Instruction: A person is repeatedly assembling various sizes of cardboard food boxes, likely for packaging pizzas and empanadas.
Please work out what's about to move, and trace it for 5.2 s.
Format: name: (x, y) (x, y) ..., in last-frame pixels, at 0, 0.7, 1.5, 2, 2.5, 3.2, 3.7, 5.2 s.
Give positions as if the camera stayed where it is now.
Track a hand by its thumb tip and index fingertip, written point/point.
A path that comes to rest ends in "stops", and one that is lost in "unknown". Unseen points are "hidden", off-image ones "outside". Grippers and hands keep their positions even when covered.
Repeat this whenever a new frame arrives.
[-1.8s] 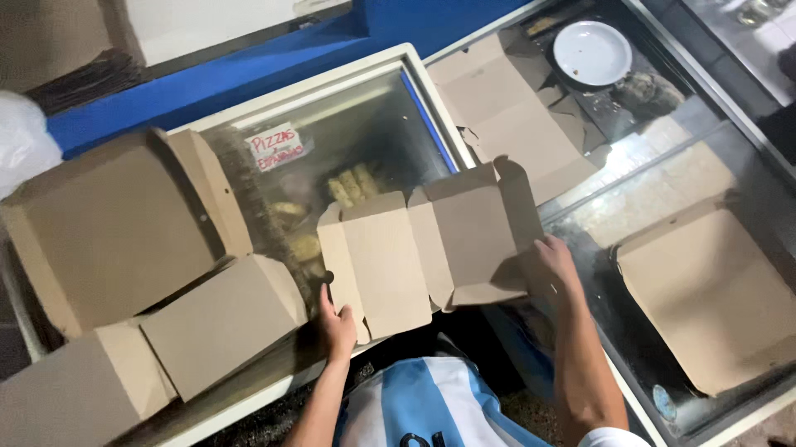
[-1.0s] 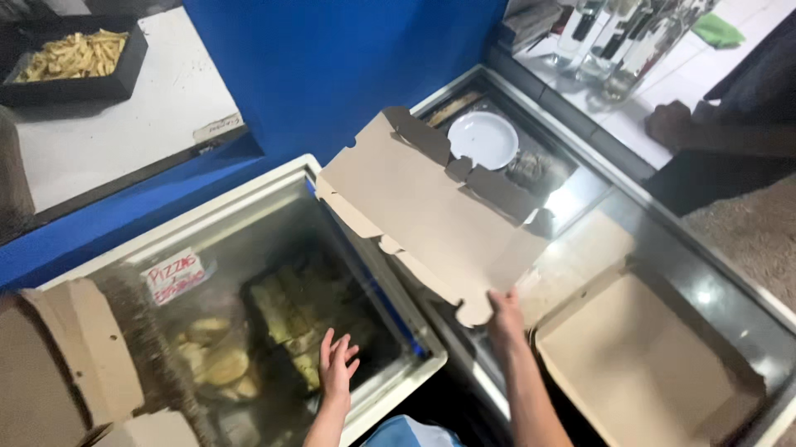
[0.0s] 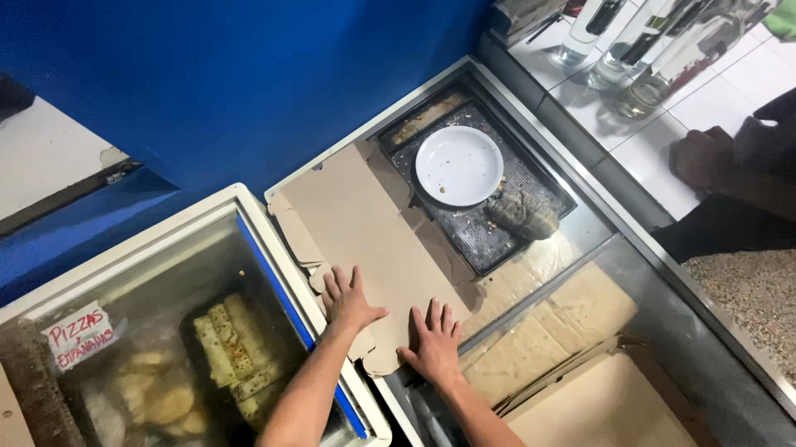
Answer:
small brown cardboard clamshell box: outside outside outside outside outside outside outside (244, 431)
left hand: (387, 312)/(354, 267) (375, 381)/(370, 366) outside outside outside outside outside outside
right hand: (401, 351)/(414, 307) (399, 354)/(401, 338) outside outside outside outside outside/(288, 422) outside/(306, 399)

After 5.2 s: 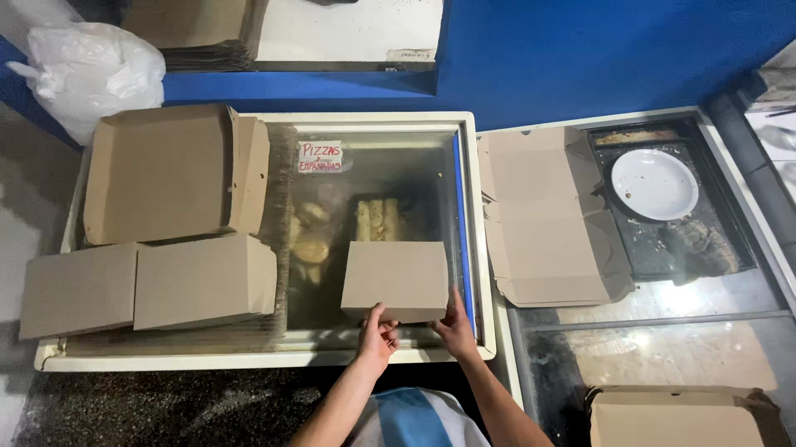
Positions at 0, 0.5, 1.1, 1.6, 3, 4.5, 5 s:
small brown cardboard clamshell box: (396, 281) (399, 283) (388, 282) (383, 278) (391, 278) (397, 255) (394, 254)
left hand: (382, 304)/(381, 314) (384, 307)/(394, 323) (377, 303)/(379, 315) (374, 308)/(371, 313) (365, 268)/(341, 289) (360, 241)/(334, 237) (393, 311)/(391, 297)
right hand: (428, 322)/(454, 284) (436, 315)/(434, 302) (434, 318)/(434, 305) (420, 313)/(429, 283) (427, 297)/(453, 254) (431, 259)/(452, 247) (436, 315)/(449, 300)

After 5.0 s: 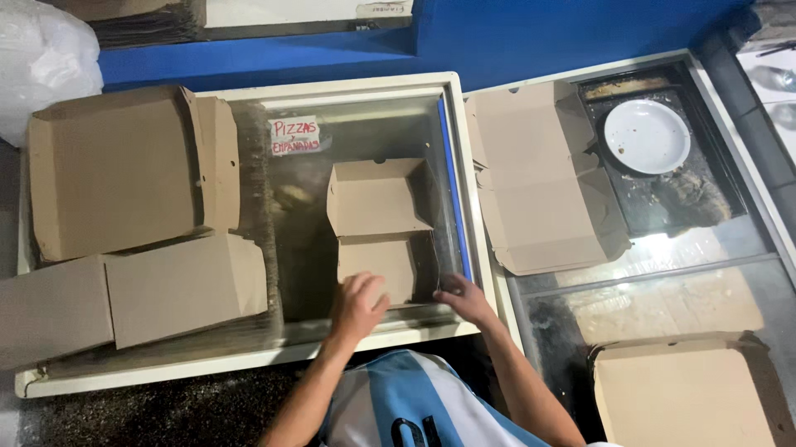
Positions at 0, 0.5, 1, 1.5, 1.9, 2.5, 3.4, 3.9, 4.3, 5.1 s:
small brown cardboard clamshell box: (382, 233) (382, 239) (384, 243) (381, 243) (374, 246) (360, 252) (356, 256) (350, 258) (353, 259) (357, 258)
left hand: (388, 294)/(384, 280) (435, 282)/(438, 268) (433, 283)/(437, 264) (423, 287)/(427, 261) (423, 285)/(426, 256) (367, 311)/(360, 314) (370, 302)/(365, 305) (346, 304)/(350, 304) (348, 307)/(349, 306) (340, 323)/(340, 314)
right hand: (433, 294)/(444, 275) (439, 299)/(437, 286) (441, 298)/(434, 292) (446, 309)/(450, 290) (449, 301)/(450, 289) (452, 271)/(452, 251) (411, 336)/(414, 331) (382, 327)/(388, 309) (376, 313)/(376, 308) (376, 308)/(379, 307)

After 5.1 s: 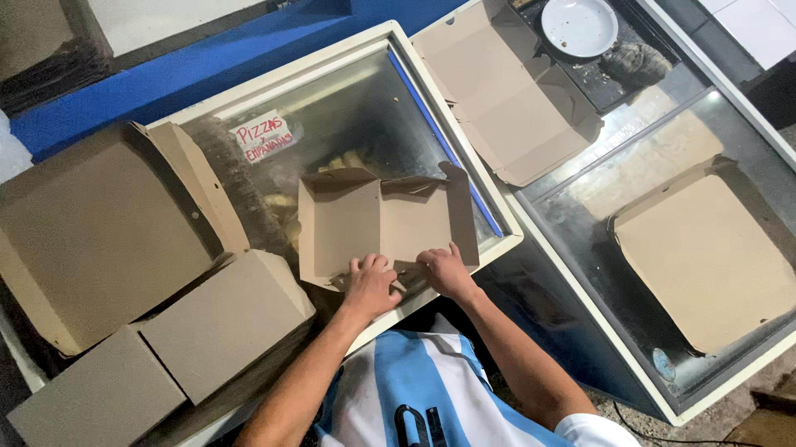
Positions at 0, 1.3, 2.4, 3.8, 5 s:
small brown cardboard clamshell box: (383, 227) (389, 236) (410, 212) (404, 219) (409, 233)
left hand: (396, 289)/(391, 282) (386, 162)/(388, 164) (376, 289)/(369, 278) (347, 239)/(347, 242) (302, 210)/(301, 202)
right hand: (419, 265)/(419, 264) (427, 182)/(429, 189) (387, 279)/(383, 272) (372, 291)/(376, 286) (352, 218)/(353, 217)

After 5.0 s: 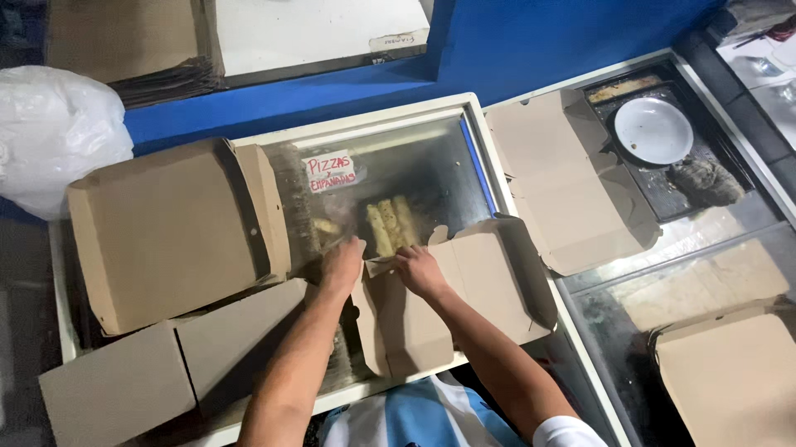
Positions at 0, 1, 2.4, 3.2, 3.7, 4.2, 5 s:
small brown cardboard clamshell box: (448, 296) (450, 302) (560, 183) (565, 177) stops
large square cardboard pizza tray: (168, 236) (168, 236) (168, 236) (168, 236) (168, 236) (168, 236) (186, 219)
left hand: (355, 251)/(354, 242) (365, 304)/(353, 288) (572, 244)/(558, 225) (562, 293)/(561, 276) (434, 360)/(436, 355) (211, 424)/(218, 421) (71, 317)/(87, 318)
right hand: (397, 268)/(398, 266) (569, 309)/(564, 305) (584, 258)/(582, 266) (581, 271)/(594, 297) (446, 322)/(470, 338) (340, 312)/(354, 333) (283, 247)/(288, 251)

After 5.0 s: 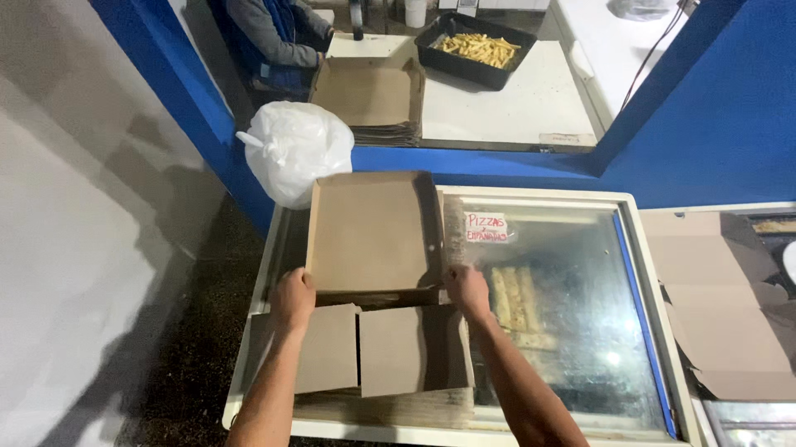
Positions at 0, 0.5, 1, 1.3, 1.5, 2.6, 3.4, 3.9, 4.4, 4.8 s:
large square cardboard pizza tray: (376, 232) (502, 236) (577, 305) (564, 317) (560, 319) (553, 319) (543, 332) (545, 333) (538, 331) (555, 327)
left hand: (305, 277)/(307, 281) (435, 273)/(428, 266) (551, 335)/(534, 313) (650, 412)/(634, 401) (636, 406)/(627, 407) (584, 402)/(579, 392) (538, 419)/(538, 409) (542, 413)/(533, 413) (546, 409)/(536, 409) (542, 398)/(539, 383)
right hand: (449, 276)/(450, 281) (578, 319)/(578, 304) (666, 385)/(665, 371) (647, 401)/(649, 391) (652, 407)/(653, 392) (651, 436)/(640, 399) (657, 372)/(648, 359) (557, 446)/(562, 432) (542, 438)/(546, 431) (603, 443)/(599, 437)

